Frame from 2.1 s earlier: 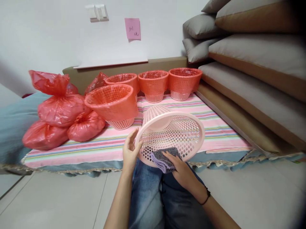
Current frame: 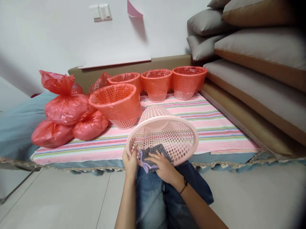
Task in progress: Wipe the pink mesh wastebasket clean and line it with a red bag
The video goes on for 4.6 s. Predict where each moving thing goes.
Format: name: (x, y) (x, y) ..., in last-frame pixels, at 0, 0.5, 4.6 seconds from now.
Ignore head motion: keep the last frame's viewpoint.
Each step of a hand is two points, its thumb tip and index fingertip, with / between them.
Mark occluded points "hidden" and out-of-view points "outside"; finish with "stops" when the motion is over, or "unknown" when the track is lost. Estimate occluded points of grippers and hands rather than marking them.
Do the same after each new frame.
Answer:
pink mesh wastebasket: (162, 136) (167, 135) (165, 101)
gray and purple cleaning cloth: (153, 158) (165, 164) (157, 116)
left hand: (137, 147)/(133, 140) (139, 144)/(139, 135) (144, 102)/(142, 99)
right hand: (161, 170)/(145, 158) (177, 177)/(159, 168) (158, 119)/(152, 117)

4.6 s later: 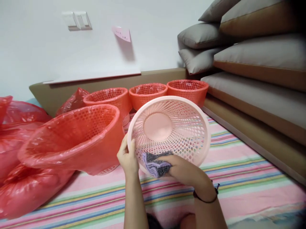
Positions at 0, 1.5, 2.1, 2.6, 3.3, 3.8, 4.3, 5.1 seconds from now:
pink mesh wastebasket: (168, 134) (171, 131) (178, 140) (170, 134) (170, 129) (179, 144) (167, 145) (161, 142)
gray and purple cleaning cloth: (157, 164) (163, 159) (157, 128) (156, 163) (180, 161) (167, 144) (168, 167) (165, 162)
left hand: (134, 139)/(131, 133) (136, 136)/(136, 148) (142, 138)/(140, 148) (134, 138)/(135, 150) (136, 138)/(137, 150) (145, 143)/(143, 152) (165, 177)/(173, 168) (166, 173)/(170, 157)
right hand: (161, 173)/(150, 167) (165, 157)/(159, 151) (160, 132)/(156, 126) (166, 172)/(146, 161) (175, 174)/(162, 159) (170, 151)/(166, 145) unknown

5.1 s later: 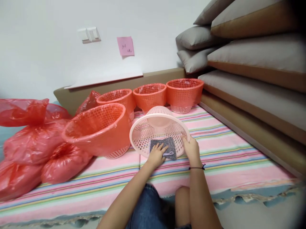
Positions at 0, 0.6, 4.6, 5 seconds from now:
gray and purple cleaning cloth: (163, 148) (158, 132) (165, 141) (163, 141)
left hand: (163, 156)/(168, 145) (160, 136)/(164, 129) (164, 136)/(165, 133) (164, 136)/(166, 134)

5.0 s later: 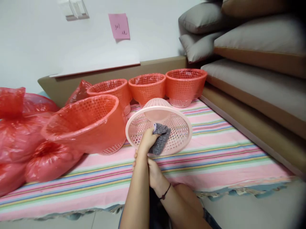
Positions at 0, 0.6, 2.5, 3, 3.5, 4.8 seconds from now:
pink mesh wastebasket: (158, 127) (155, 126) (154, 128) (153, 128) (152, 128) (157, 126)
gray and purple cleaning cloth: (160, 138) (156, 134) (153, 124) (152, 125) (153, 130) (167, 125)
left hand: (161, 133)/(163, 130) (158, 137)/(160, 130) (159, 123)/(161, 117) (156, 131)/(158, 122) (158, 136)/(160, 129) (174, 127)/(170, 119)
right hand: (152, 179)/(147, 184) (177, 128)/(181, 118) (178, 132)/(177, 127) (177, 133)/(176, 128) (177, 132)/(176, 127) (179, 131)/(182, 127)

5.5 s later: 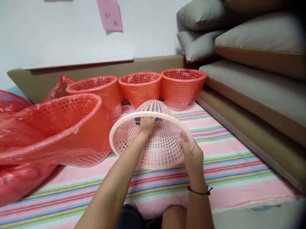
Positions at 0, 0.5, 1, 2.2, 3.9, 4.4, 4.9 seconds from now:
pink mesh wastebasket: (152, 134) (150, 135) (150, 136) (158, 164) (158, 170) (162, 173) (170, 177)
gray and purple cleaning cloth: (147, 121) (152, 127) (152, 133) (157, 199) hidden (159, 180) (162, 183)
left hand: (155, 120)/(157, 113) (157, 133)/(160, 128) (159, 138)/(159, 133) (165, 221)/(169, 190) unknown
right hand: (182, 141)/(182, 134) (179, 141)/(179, 135) (179, 140)/(179, 134) (193, 202)/(201, 176) (172, 155)/(159, 136) (176, 145)/(154, 136) (192, 155)/(170, 140)

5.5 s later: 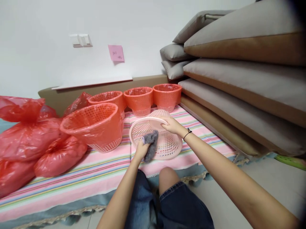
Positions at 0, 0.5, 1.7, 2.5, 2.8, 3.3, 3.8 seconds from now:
pink mesh wastebasket: (156, 135) (154, 134) (155, 136) (162, 137) (162, 138) (158, 136) (156, 135)
gray and purple cleaning cloth: (151, 144) (153, 148) (153, 149) (172, 153) (163, 141) (149, 131) (160, 144)
left hand: (151, 140)/(153, 136) (157, 155)/(159, 146) (158, 152)/(160, 144) (177, 155)/(178, 148) (161, 148)/(162, 138) (158, 133)/(162, 127) (167, 144)/(169, 137)
right hand: (163, 125)/(153, 119) (160, 123)/(150, 118) (165, 124)/(161, 114) (181, 147)/(181, 137) (182, 145)/(185, 132) (163, 125)/(157, 118) (164, 127)/(157, 119)

